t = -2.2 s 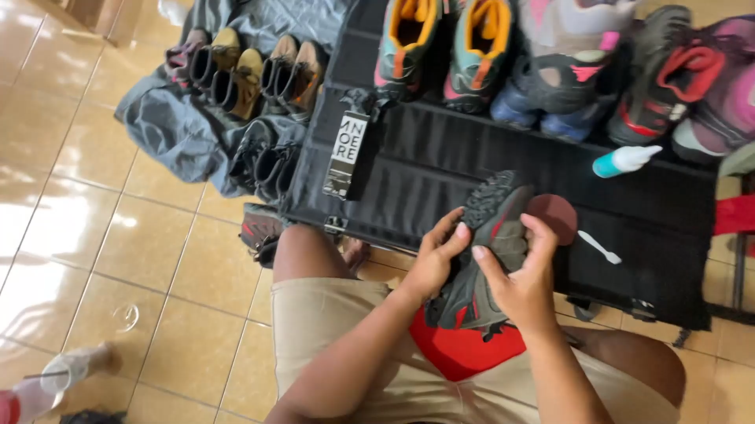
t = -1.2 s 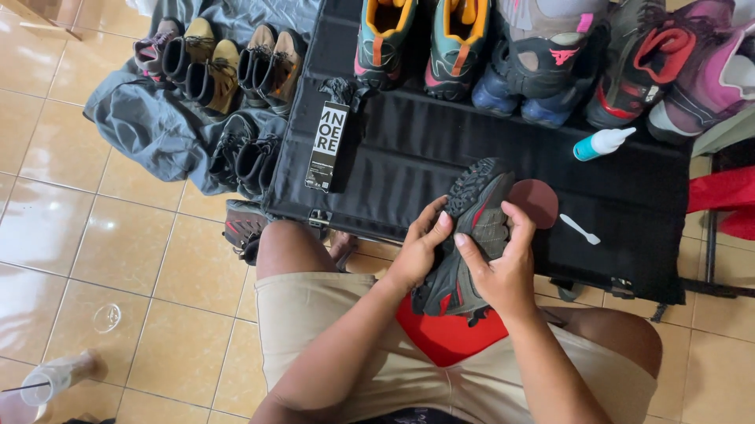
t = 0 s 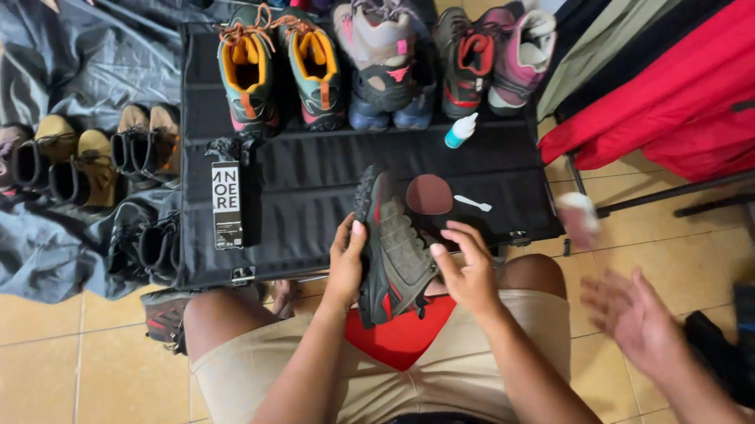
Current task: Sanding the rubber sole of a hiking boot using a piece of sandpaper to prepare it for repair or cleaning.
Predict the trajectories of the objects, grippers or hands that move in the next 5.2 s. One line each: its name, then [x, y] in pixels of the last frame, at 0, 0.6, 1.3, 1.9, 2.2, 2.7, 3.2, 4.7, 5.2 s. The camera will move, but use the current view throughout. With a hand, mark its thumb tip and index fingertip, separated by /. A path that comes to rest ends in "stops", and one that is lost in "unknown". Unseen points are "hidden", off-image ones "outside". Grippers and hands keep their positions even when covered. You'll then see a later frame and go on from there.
grey hiking boot with red accents: [392, 250] [391, 248] [385, 260] [444, 327] [446, 331] [447, 344] [450, 340] [456, 343] [456, 345]
folded red-brown sandpaper with white backing: [577, 219] [516, 190] [527, 215] [485, 292] [469, 309] [482, 265] [518, 249] [504, 256] [490, 256]
left hand: [358, 222]/[355, 214] [354, 215]/[355, 210] [342, 229]/[347, 224] [429, 289]/[426, 275] [436, 281]/[422, 279] [447, 282]/[430, 285] [444, 283]/[428, 279] [459, 280]/[426, 274] [468, 277]/[448, 281]
right hand: [435, 248]/[442, 232] [515, 192]/[524, 183] [531, 197]/[518, 180] [477, 293]/[472, 282] [472, 297]/[462, 295] [462, 311]/[452, 310] [487, 278]/[484, 282] [474, 301]/[468, 297] [475, 303]/[464, 293]

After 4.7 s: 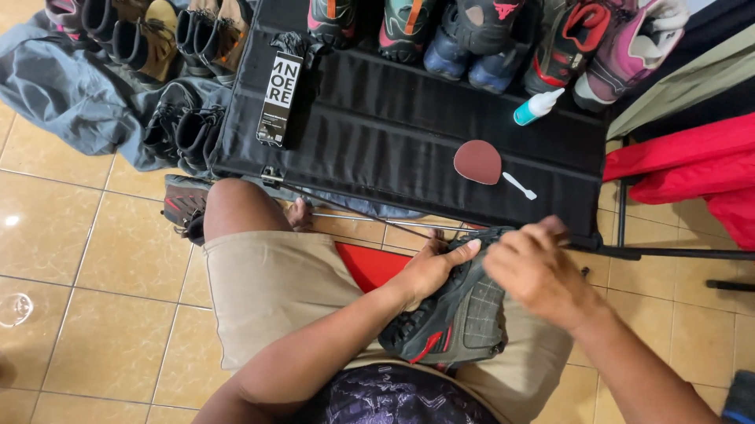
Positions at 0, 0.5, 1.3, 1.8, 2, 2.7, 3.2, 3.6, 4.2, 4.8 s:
grey hiking boot with red accents: [460, 304] [460, 305] [457, 320] [461, 317] [461, 316] [463, 317] [464, 313] [469, 305] [461, 305] [458, 312]
folded red-brown sandpaper with white backing: [549, 230] [532, 226] [515, 238] [522, 231] [527, 229] [528, 236] [540, 226] [561, 244] [548, 238] [567, 230]
left hand: [489, 242]/[450, 234] [500, 241]/[471, 246] [481, 255]/[469, 252] [489, 253]/[475, 251] [490, 251]/[445, 230] [487, 247]/[480, 255] [492, 245]/[483, 255] [473, 252]/[483, 250] [476, 244]/[481, 242] [480, 244]/[469, 253]
right hand: [495, 269]/[488, 266] [494, 273]/[486, 260] [468, 287]/[467, 285] [482, 281]/[482, 276] [488, 275]/[484, 272] [483, 282]/[487, 281] [490, 264]/[493, 265] [547, 238]/[545, 242] [532, 238]/[525, 237] [526, 256]/[497, 257]

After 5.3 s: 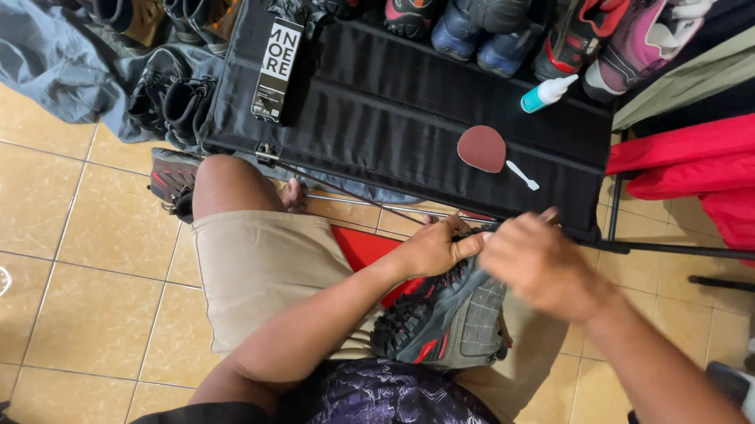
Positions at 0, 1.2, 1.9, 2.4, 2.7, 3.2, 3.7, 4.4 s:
grey hiking boot with red accents: [454, 306] [457, 302] [454, 279] [476, 219] [440, 176] [432, 130] stops
folded red-brown sandpaper with white backing: [546, 218] [571, 209] [521, 238] [526, 166] [455, 128] [454, 183] [458, 182] [424, 176]
left hand: [489, 238]/[471, 237] [496, 237]/[474, 240] [459, 214]/[456, 202] [450, 190]/[444, 141] [420, 185]/[401, 126] [420, 170]/[368, 135] [417, 188]/[371, 134] [415, 191]/[369, 137]
right hand: [496, 259]/[494, 270] [519, 251]/[524, 253] [519, 224]/[517, 220] [512, 159]/[504, 153] [454, 125]/[453, 122] [443, 175]/[436, 174] [448, 174]/[441, 169] [426, 166]/[417, 163]

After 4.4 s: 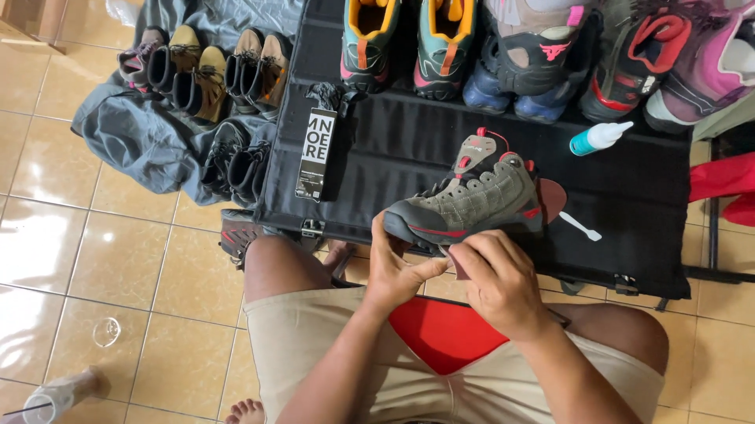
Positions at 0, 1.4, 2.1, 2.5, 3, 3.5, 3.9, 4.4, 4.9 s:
folded red-brown sandpaper with white backing: [458, 263] [461, 269] [480, 271] [482, 275] [484, 279] [473, 276] [469, 266] [463, 267] [461, 269]
right hand: [459, 253]/[449, 249] [470, 260]/[448, 261] [491, 264]/[470, 260] [492, 262]/[474, 262] [495, 265]/[475, 268] [479, 268]/[472, 272] [483, 260]/[463, 261] [474, 262]/[452, 260] [473, 262]/[448, 261]

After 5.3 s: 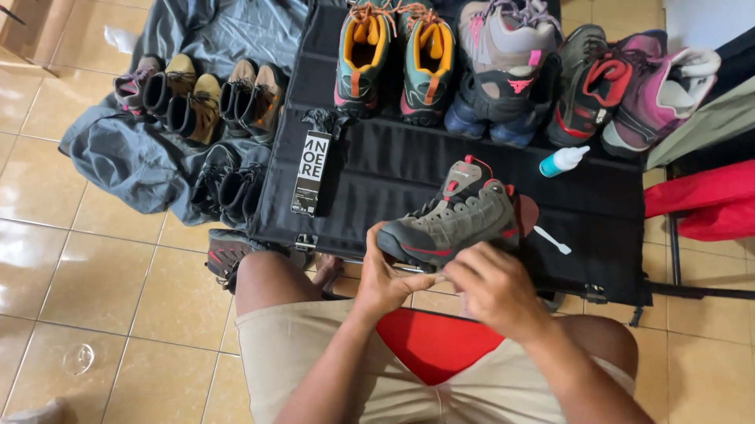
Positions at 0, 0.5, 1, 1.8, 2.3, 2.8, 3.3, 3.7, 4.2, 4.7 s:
grey hiking boot with red accents: [453, 221] [455, 222] [454, 223] [451, 222] [452, 223] [451, 222] [451, 222] [454, 222] [450, 221] [467, 283]
folded red-brown sandpaper with white backing: [454, 280] [456, 283] [463, 287] [464, 281] [469, 283] [465, 278] [459, 279] [462, 278] [486, 252] [571, 257]
left hand: [439, 282]/[392, 225] [440, 282]/[393, 225] [439, 283]/[394, 226] [439, 280]/[390, 226] [442, 280]/[393, 226] [440, 280]/[391, 227] [441, 279]/[393, 226] [442, 278]/[395, 224] [439, 277]/[390, 225] [421, 270]/[402, 204]
right hand: [464, 273]/[451, 282] [469, 275]/[452, 284] [466, 272]/[459, 279] [471, 265]/[459, 268] [475, 266]/[467, 271] [476, 264]/[462, 264] [466, 278]/[462, 272] [470, 267]/[466, 277] [504, 253]/[487, 253] [566, 241]/[567, 230]

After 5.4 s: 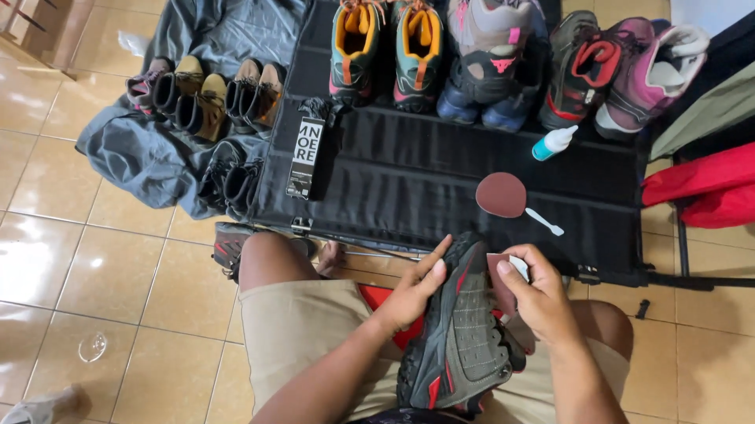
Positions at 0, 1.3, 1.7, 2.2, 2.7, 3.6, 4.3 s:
grey hiking boot with red accents: [458, 330] [465, 344] [466, 345] [462, 347] stops
folded red-brown sandpaper with white backing: [507, 278] [523, 253] [522, 248] [498, 268] [511, 263] [503, 272] [512, 263]
left hand: [443, 263]/[450, 235] [457, 267]/[465, 248] [459, 267]/[467, 248] [458, 268]/[468, 251] [461, 270]/[470, 253] stops
right hand: [502, 261]/[501, 252] [471, 287]/[466, 286] [471, 288]/[468, 288] [451, 316]/[449, 312] [468, 304]/[466, 307] [457, 318]/[459, 320] [465, 304]/[467, 307]

